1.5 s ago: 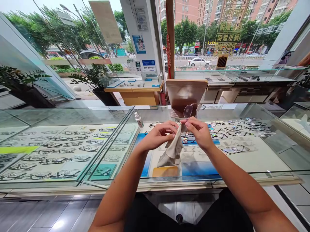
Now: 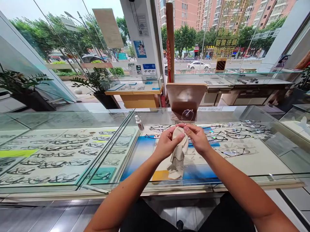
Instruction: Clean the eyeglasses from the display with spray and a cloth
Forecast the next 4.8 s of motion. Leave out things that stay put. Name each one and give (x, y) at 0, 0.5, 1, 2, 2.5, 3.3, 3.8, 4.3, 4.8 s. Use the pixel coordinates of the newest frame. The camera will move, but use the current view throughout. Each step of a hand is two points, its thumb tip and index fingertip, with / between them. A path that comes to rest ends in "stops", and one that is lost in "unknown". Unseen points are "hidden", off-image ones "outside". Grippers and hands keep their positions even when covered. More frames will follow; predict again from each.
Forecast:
beige cleaning cloth: (178, 153) (180, 153) (180, 153) (179, 152) (171, 142) (173, 146) (174, 144) (174, 144) (173, 147)
thin dark-framed eyeglasses: (186, 121) (184, 122) (183, 122) (185, 122) (178, 129) stops
left hand: (187, 135)/(185, 130) (183, 130)/(186, 133) (185, 134)/(184, 130) (180, 128)/(181, 136) (173, 123)/(171, 129) (181, 129)/(174, 134) (182, 133)/(176, 131) stops
right hand: (184, 127)/(177, 126) (183, 129)/(177, 131) (182, 129)/(176, 131) (186, 127)/(181, 127) (180, 136)/(178, 139) (177, 140)/(175, 146) (179, 136)/(179, 143) stops

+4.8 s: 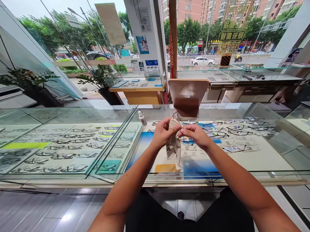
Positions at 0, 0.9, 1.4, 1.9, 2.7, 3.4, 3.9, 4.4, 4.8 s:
beige cleaning cloth: (174, 142) (165, 124) (173, 99) (162, 87) (159, 89) (158, 88) stops
thin dark-framed eyeglasses: (180, 125) (185, 122) (204, 94) (197, 80) (195, 75) (195, 76) (194, 74) (192, 72) (191, 71)
left hand: (183, 126)/(177, 126) (182, 127)/(174, 113) (201, 102)/(193, 79) (191, 90)/(177, 68) (187, 87)/(171, 63) unknown
right hand: (180, 130)/(179, 137) (190, 124)/(189, 131) (208, 89)/(207, 104) (211, 95)/(220, 73) (216, 84)/(220, 67) (215, 83)/(218, 66) (217, 81)/(219, 66) (217, 79)/(217, 65) (212, 82)/(216, 61)

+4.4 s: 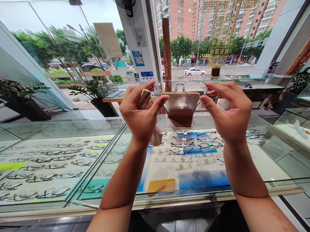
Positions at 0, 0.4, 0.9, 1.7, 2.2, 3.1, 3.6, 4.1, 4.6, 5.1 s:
beige cleaning cloth: (146, 104) (148, 103) (149, 104) (149, 104) (148, 103) (154, 105) (155, 107) (163, 124) (168, 134) (168, 143)
thin dark-framed eyeglasses: (180, 91) (180, 89) (180, 89) (177, 88) (177, 87) (181, 89) (182, 90) (182, 92) (186, 88) (188, 92)
left hand: (169, 99)/(156, 80) (167, 97)/(155, 80) (167, 97)/(154, 84) (166, 98)/(150, 81) (167, 96)/(150, 79) (172, 97)/(156, 82) (176, 100)/(156, 81) (173, 99)/(156, 83) (170, 91)/(167, 90) (185, 97)/(187, 107)
right hand: (203, 97)/(202, 85) (199, 99)/(202, 80) (201, 95)/(200, 80) (198, 95)/(196, 79) (197, 97)/(198, 80) (209, 87)/(201, 83) (208, 87)/(202, 83) (210, 87)/(201, 85) (196, 97)/(193, 90) (189, 102)/(187, 100)

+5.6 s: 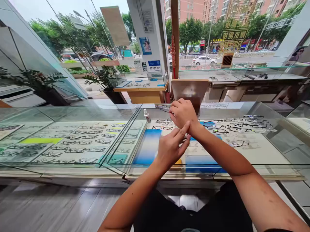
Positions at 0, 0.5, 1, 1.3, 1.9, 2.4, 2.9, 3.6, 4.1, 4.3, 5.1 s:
beige cleaning cloth: (160, 142) (145, 157) (132, 158) (142, 147) (147, 143) (162, 126) (174, 132) (176, 134) (177, 131) stops
thin dark-framed eyeglasses: (166, 108) (158, 130) (155, 136) (154, 137) (159, 132) stops
thin red-framed eyeglasses: (164, 121) (164, 121) (164, 121) (164, 121) (168, 123) (175, 115) (182, 114) (185, 116) (186, 116) (186, 115) (187, 112)
left hand: (188, 138)/(190, 126) (144, 142)/(141, 151) (144, 133)/(136, 140) (158, 128)/(157, 127) (161, 128)/(161, 128) (176, 111)/(173, 113) (182, 114)/(180, 117) (184, 117)/(183, 119) (189, 121)/(185, 120) (187, 119)/(185, 118) (185, 118)/(184, 117)
right hand: (170, 111)/(170, 113) (164, 129)/(166, 131) (165, 135)/(165, 137) (165, 138)/(165, 137) (196, 141)/(196, 142) (193, 123)/(194, 123) (189, 118)/(192, 121) (185, 117)/(185, 116) (186, 117)/(186, 116) (186, 116)/(187, 116) (194, 112)/(193, 113)

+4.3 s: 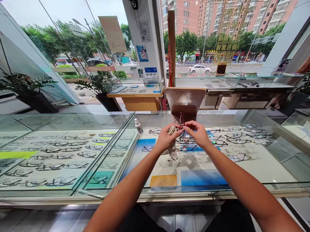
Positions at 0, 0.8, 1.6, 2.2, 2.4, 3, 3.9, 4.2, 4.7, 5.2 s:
beige cleaning cloth: (172, 144) (171, 144) (172, 146) (171, 144) (171, 145) (168, 142) (150, 142) (157, 142) (168, 162) (168, 155)
thin red-framed eyeglasses: (182, 126) (183, 122) (184, 123) (182, 123) (183, 125) (185, 125) (187, 124) (192, 122) (192, 121) (187, 124)
small white spray bottle: (139, 126) (139, 126) (139, 126) (139, 126) (139, 126) (139, 126) (138, 123) (149, 117) (167, 132) (172, 128)
left hand: (183, 131)/(181, 129) (181, 129)/(180, 128) (181, 128)/(179, 127) (179, 127)/(176, 124) (181, 129)/(173, 124) (171, 120)/(163, 115) (144, 119)/(139, 119) (152, 112)/(150, 118) (171, 127)/(170, 132) (176, 125)/(177, 128)
right hand: (182, 127)/(183, 126) (191, 122)/(190, 123) (190, 125)/(193, 115) (185, 128)/(180, 125) (183, 128)/(178, 126) (184, 127)/(184, 129) (186, 125)/(186, 128) (188, 123)/(187, 126) (189, 122)/(188, 124) (187, 124)/(185, 126)

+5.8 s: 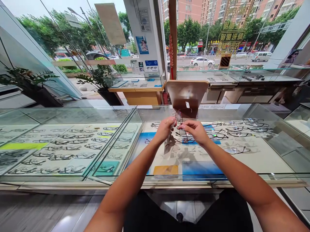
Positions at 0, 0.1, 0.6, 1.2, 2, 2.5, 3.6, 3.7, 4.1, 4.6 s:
beige cleaning cloth: (169, 143) (168, 143) (170, 148) (111, 133) (129, 137) (120, 140) (183, 137) (182, 137) (180, 138) (178, 138)
thin red-framed eyeglasses: (181, 123) (181, 123) (187, 118) (189, 117) (189, 117) (191, 116) (187, 116) (187, 116) (187, 116) (191, 114)
small white spray bottle: (173, 121) (173, 121) (151, 114) (123, 105) (139, 121) stops
left hand: (177, 116)/(175, 127) (176, 115)/(175, 126) (182, 122)/(179, 131) (130, 110)/(124, 113) (145, 124)/(140, 125) (129, 123)/(123, 121) (184, 118)/(176, 122) (184, 118)/(176, 122) (183, 119)/(179, 124) (182, 125)/(176, 126)
right hand: (181, 126)/(180, 129) (180, 126)/(180, 129) (187, 119)/(184, 122) (189, 117)/(187, 120) (189, 118)/(188, 120) (191, 116)/(189, 118) (189, 120)/(185, 121) (188, 121)/(184, 121) (187, 121)/(184, 122) (188, 119)/(187, 121)

